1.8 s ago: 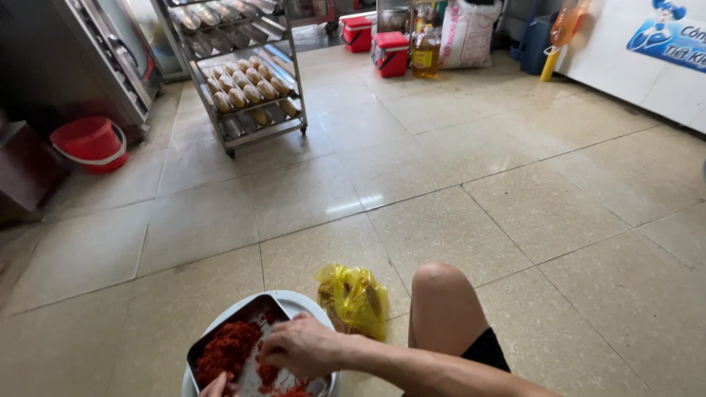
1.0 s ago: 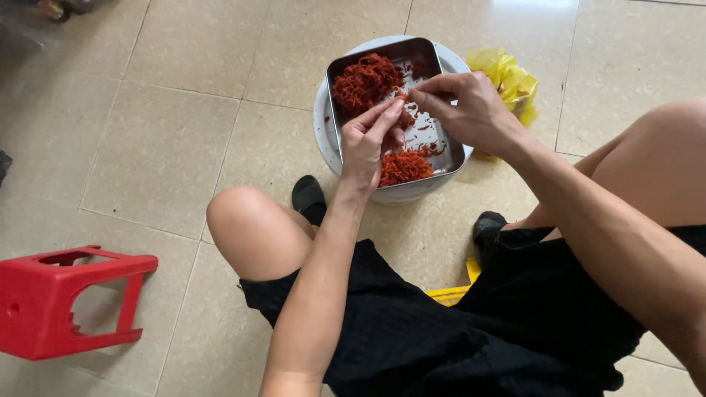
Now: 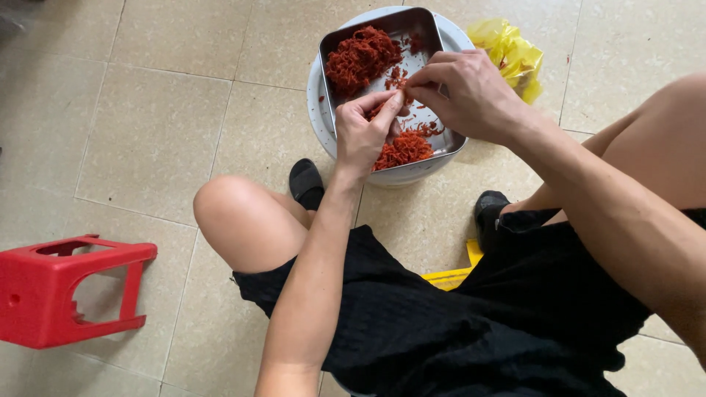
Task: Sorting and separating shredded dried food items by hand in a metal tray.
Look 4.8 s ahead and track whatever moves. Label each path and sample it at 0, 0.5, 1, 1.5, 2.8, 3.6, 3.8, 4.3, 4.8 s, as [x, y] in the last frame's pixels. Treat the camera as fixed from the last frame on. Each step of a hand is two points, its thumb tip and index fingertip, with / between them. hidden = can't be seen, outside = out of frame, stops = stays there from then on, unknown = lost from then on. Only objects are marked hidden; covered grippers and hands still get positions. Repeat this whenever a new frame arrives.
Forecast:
small clump of red shredded dried food: [402, 87] [405, 101] [402, 93] [406, 84] [409, 94] [406, 90] [400, 85] [404, 88] [399, 85]
right hand: [411, 93]/[409, 89] [431, 96]/[433, 98] [425, 97]/[420, 95] [422, 90]/[416, 90] [425, 99]/[417, 102] [419, 95]/[413, 92] [421, 83]/[416, 80] [417, 93]/[409, 87] [417, 82]/[414, 80]

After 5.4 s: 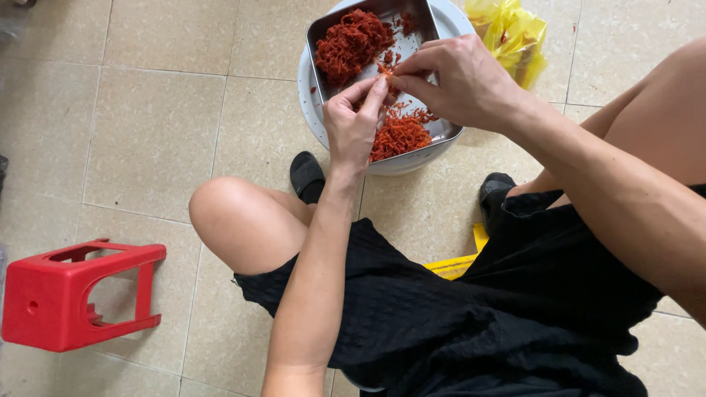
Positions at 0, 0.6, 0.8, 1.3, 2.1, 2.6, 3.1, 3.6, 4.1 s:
right hand: [400, 81]/[392, 77] [406, 75]/[399, 78] [401, 75]/[398, 78] [416, 58]/[410, 53] [428, 89]/[413, 86] [413, 86]/[409, 83] [423, 65]/[412, 57] [408, 75]/[409, 74] [406, 69]/[407, 70]

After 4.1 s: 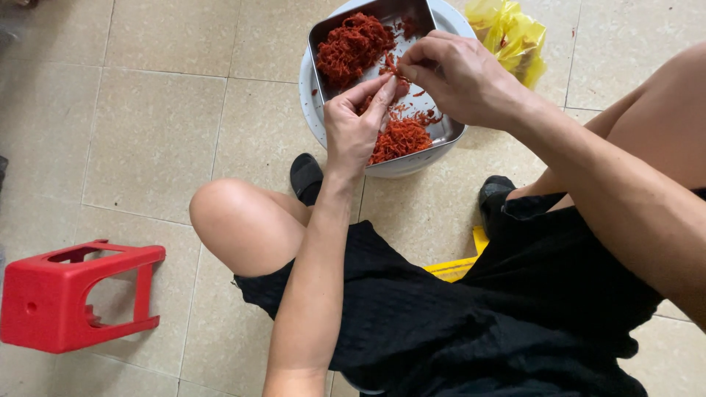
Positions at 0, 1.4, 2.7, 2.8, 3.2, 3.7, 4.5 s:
small clump of red shredded dried food: [395, 73] [396, 82] [390, 79] [391, 79] [392, 82] [393, 84] [381, 83]
left hand: [394, 88]/[395, 75] [395, 100]/[395, 86] [387, 93]/[389, 81] [390, 95]/[391, 80] [393, 97]/[395, 86] [393, 98]/[395, 88] [379, 90]/[382, 83]
right hand: [406, 72]/[407, 73] [408, 84]/[403, 80] [411, 84]/[401, 80] [406, 83]/[396, 79] [406, 87]/[397, 83] [405, 85]/[396, 83] [417, 81]/[419, 78]

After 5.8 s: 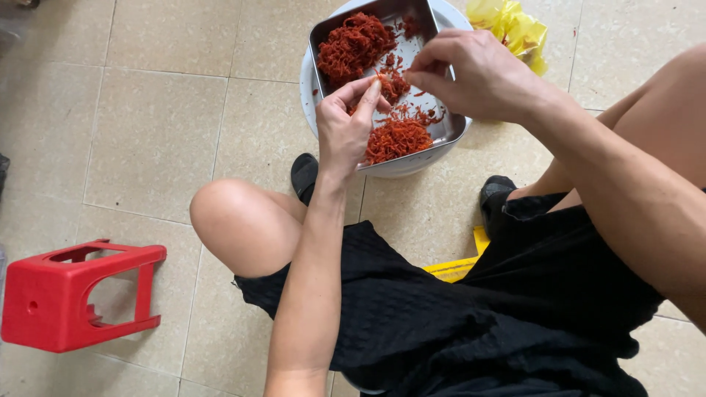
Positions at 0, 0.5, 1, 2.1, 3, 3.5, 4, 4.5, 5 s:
small clump of red shredded dried food: [378, 77] [393, 78] [396, 105] [382, 101] [394, 68] [392, 73] [391, 71] stops
left hand: [379, 89]/[383, 79] [392, 90]/[394, 73] [390, 109]/[392, 104] [375, 83]/[370, 49] [388, 85]/[394, 76] [389, 87]/[397, 80] [392, 89]/[389, 72] [388, 88]/[387, 69] [389, 90]/[393, 66]
right hand: [414, 79]/[419, 74] [408, 85]/[404, 84] [424, 98]/[419, 93] [387, 98]/[391, 93] [408, 62]/[405, 58] [403, 73]/[401, 70] stops

